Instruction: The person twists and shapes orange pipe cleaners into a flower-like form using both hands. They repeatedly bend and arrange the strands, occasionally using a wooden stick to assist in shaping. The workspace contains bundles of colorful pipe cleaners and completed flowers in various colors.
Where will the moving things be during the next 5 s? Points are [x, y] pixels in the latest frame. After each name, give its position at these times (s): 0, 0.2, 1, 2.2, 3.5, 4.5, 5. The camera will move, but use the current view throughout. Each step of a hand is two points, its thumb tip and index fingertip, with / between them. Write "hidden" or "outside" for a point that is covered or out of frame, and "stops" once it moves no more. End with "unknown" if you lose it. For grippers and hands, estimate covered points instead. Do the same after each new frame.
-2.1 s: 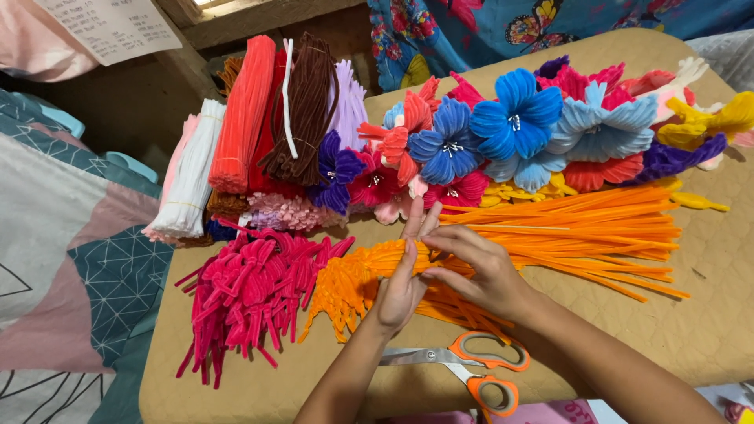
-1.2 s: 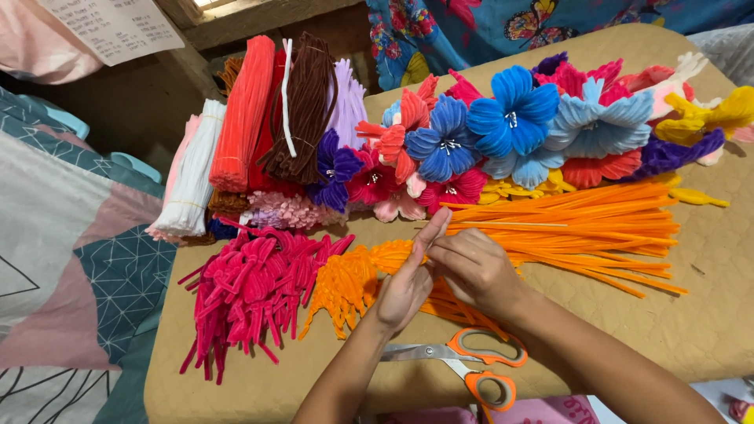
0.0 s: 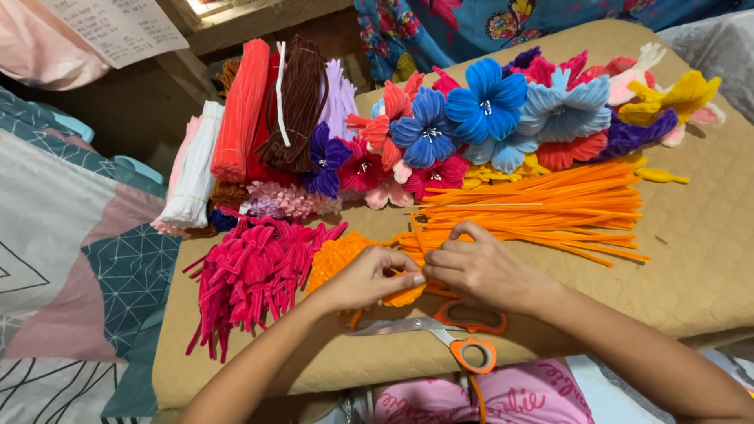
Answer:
orange pipe cleaner petal: [404, 291] [405, 298] hidden [399, 298] [416, 180] [373, 280] [373, 280]
orange pipe cleaner: hidden hidden hidden hidden [423, 251] [415, 246] [425, 233]
left hand: [419, 285]/[419, 289] [421, 286]/[418, 292] [421, 280]/[411, 281] [404, 288]/[407, 290] [416, 195]/[411, 200] [283, 187]/[279, 176] [346, 186]/[349, 179]
right hand: [435, 269]/[435, 274] [434, 276]/[433, 280] [427, 264]/[431, 263] [420, 272]/[416, 269] [418, 211]/[421, 203] [411, 217]/[407, 223] [433, 247]/[446, 246]

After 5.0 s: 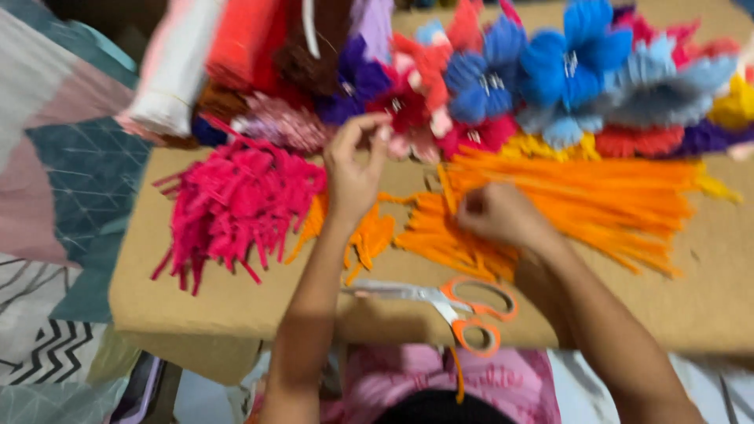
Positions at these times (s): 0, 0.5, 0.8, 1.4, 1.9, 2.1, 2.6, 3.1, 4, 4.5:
orange-handled scissors: [438, 298] [438, 298] [438, 298] [438, 298] [438, 298] [438, 298] [438, 298] [438, 298] [435, 319] [437, 350]
orange pipe cleaner: [449, 198] [446, 164] [443, 168] [441, 163] [431, 159] [437, 152] [461, 193] [436, 158] [425, 157] [434, 163]
left hand: [383, 127]/[388, 118] [428, 150]/[428, 146] [433, 144]/[434, 142] [413, 141]/[419, 130] [387, 134]/[391, 124] [386, 132]/[388, 123] [466, 174]/[461, 164] [414, 145]/[415, 146] [398, 140]/[402, 144] [411, 141]/[415, 145]
right hand: [457, 216]/[469, 217] [462, 191]/[454, 191] [454, 195]/[448, 195] [463, 186]/[456, 183] [469, 185]/[463, 184] [488, 156]/[484, 149] [462, 178]/[471, 131] [455, 174]/[459, 158] [429, 360]/[431, 363] [457, 389]/[464, 395]

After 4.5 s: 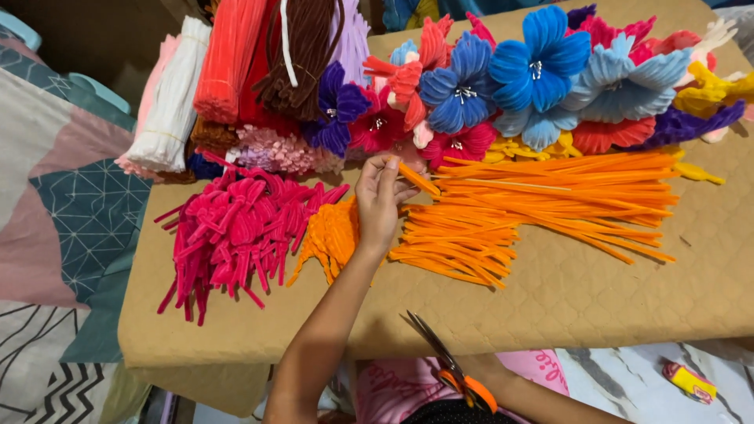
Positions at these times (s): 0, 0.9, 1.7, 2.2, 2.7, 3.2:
orange-handled scissors: [448, 363] [453, 374] [465, 370] outside [698, 246] [705, 245]
orange pipe cleaner: [418, 179] [422, 189] [398, 185] [406, 186] stops
orange pipe cleaner: hidden hidden [518, 402] outside outside hidden
left hand: [394, 160]/[399, 163] [403, 168]/[407, 171] [381, 158]/[386, 159] [392, 159]/[395, 163] [400, 170]/[403, 175] [429, 180]/[446, 179]
right hand: [471, 402]/[479, 407] [503, 371]/[507, 374] [489, 379]/[472, 362] outside outside [498, 224]/[496, 260]

